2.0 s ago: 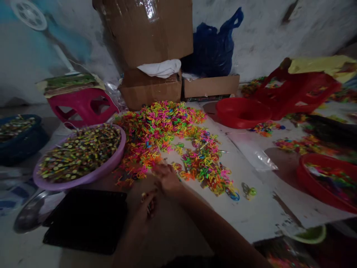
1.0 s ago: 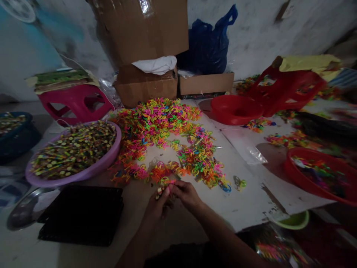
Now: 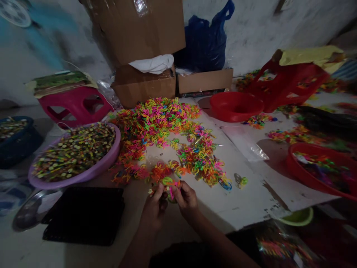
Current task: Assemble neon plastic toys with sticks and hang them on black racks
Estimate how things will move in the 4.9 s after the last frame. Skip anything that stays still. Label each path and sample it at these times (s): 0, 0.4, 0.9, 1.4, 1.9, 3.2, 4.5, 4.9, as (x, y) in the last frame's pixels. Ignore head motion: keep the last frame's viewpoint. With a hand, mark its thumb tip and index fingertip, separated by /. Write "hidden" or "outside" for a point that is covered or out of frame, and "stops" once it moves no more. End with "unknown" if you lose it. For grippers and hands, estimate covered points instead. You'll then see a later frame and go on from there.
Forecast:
bunch of striped sticks: (151, 192) (151, 194) (154, 196) (157, 196) (160, 196) hidden (154, 193) (160, 192)
green and pink plastic toy set: (170, 188) (175, 186) (172, 186) (173, 186) (180, 189) hidden hidden hidden
orange and pink plastic toy set: hidden hidden hidden hidden hidden (161, 183) (161, 186) (176, 179)
right hand: (174, 188)/(175, 196) (177, 185)/(180, 194) (176, 185)/(178, 195) (177, 185)/(179, 195) (183, 185)/(184, 198) (164, 188)/(162, 179) (171, 181)/(169, 175) (179, 179)/(181, 187)

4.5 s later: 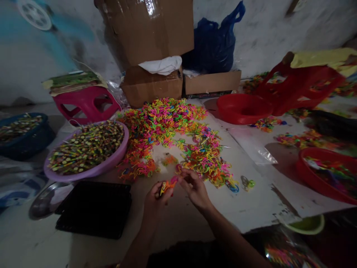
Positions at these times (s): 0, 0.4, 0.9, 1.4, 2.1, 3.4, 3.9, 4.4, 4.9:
bunch of striped sticks: (162, 191) (167, 189) (169, 187) (173, 192) hidden hidden hidden hidden hidden
orange and pink plastic toy set: (169, 184) (183, 178) (177, 187) (178, 188) hidden hidden hidden hidden hidden
left hand: (173, 189)/(169, 184) (167, 188)/(167, 187) (173, 187)/(172, 190) (177, 192)/(179, 199) (155, 191)/(153, 186) (179, 199)/(178, 197) (179, 203)/(178, 197) (96, 155)/(96, 150) unknown
right hand: (179, 180)/(177, 174) (187, 178)/(188, 186) (182, 183)/(185, 188) (180, 185)/(184, 196) (164, 174)/(161, 167) (182, 190)/(185, 197) (181, 183)/(180, 190) (176, 171)/(171, 166) (179, 167)/(175, 162)

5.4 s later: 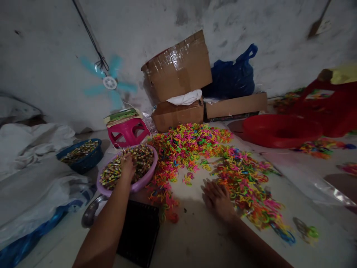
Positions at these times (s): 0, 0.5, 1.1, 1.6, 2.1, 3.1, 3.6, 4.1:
bunch of striped sticks: (126, 154) (188, 210) (185, 242) (169, 229) (183, 218) (195, 230) (197, 238) (181, 211)
pink and lime plastic toy set: hidden hidden hidden (199, 212) (201, 215) (207, 223) (207, 226) hidden
left hand: (135, 152)/(134, 152) (194, 213)/(192, 207) (196, 246)/(195, 250) (175, 225)/(175, 223) (191, 217)/(189, 210) (207, 228)/(205, 234) (213, 242)/(209, 247) (187, 214)/(187, 208)
right hand: (207, 194)/(203, 187) (210, 219)/(206, 220) (188, 233)/(184, 221) (207, 212)/(206, 216) (214, 221)/(208, 210) (207, 221)/(211, 234) (207, 223)/(213, 236) (204, 210)/(202, 208)

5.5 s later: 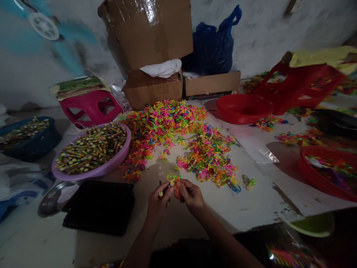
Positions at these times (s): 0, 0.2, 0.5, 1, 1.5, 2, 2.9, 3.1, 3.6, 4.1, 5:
bunch of striped sticks: (162, 194) (161, 194) (163, 195) (165, 197) (164, 196) (163, 192) (161, 185) (151, 183) (161, 184) hidden hidden
orange and lime ringed toy set: (175, 185) (176, 185) (175, 187) (177, 190) (179, 190) (180, 189) (179, 166) hidden hidden hidden hidden
lime and magenta plastic toy set: hidden hidden hidden hidden hidden hidden hidden (170, 168) (168, 184) (176, 184) (179, 184)
left hand: (172, 187)/(171, 183) (173, 188)/(172, 184) (175, 190)/(175, 188) stops
right hand: (177, 184)/(175, 186) (180, 183)/(180, 192) (178, 184)/(180, 195) (180, 186)/(183, 198) (182, 185)/(185, 197) (183, 184)/(186, 196) (181, 170)/(179, 168) (175, 173)/(172, 172) (172, 189)/(171, 183) (178, 177)/(182, 184) (184, 174)/(188, 182)

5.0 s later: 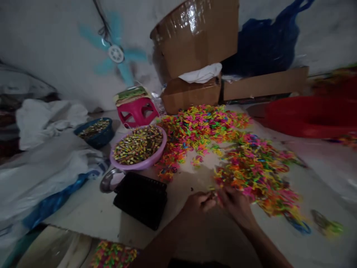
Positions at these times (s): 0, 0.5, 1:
left hand: (209, 197)/(213, 197) (151, 148)/(151, 149) unknown
right hand: (223, 186)/(226, 196) (238, 192)/(240, 184) (241, 191)/(240, 187)

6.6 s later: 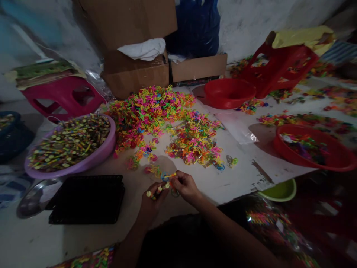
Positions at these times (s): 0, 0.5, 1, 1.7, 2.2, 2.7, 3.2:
bunch of striped sticks: (158, 191) (146, 184) (142, 180) (151, 184) (154, 186) (138, 173) (130, 183)
blue and yellow plastic toy set: (170, 181) (190, 155) hidden hidden hidden hidden hidden
yellow-green plastic toy set: (153, 171) (153, 171) (158, 173) (165, 175) (164, 178) (192, 143) hidden
blue and pink plastic toy set: (150, 153) (150, 153) (150, 153) (150, 153) (150, 153) (150, 153) (157, 169)
left hand: (168, 188)/(169, 186) (154, 181)/(155, 179) (151, 178)/(152, 178) (165, 182)/(166, 177) (165, 186)/(168, 180) (150, 168)/(148, 165) (146, 176)/(145, 176)
right hand: (170, 177)/(175, 184) (185, 155)/(187, 159) (159, 185)/(149, 182) (166, 170)/(170, 177) (166, 172)/(172, 179) (182, 149)/(181, 146) (163, 175)/(161, 173)

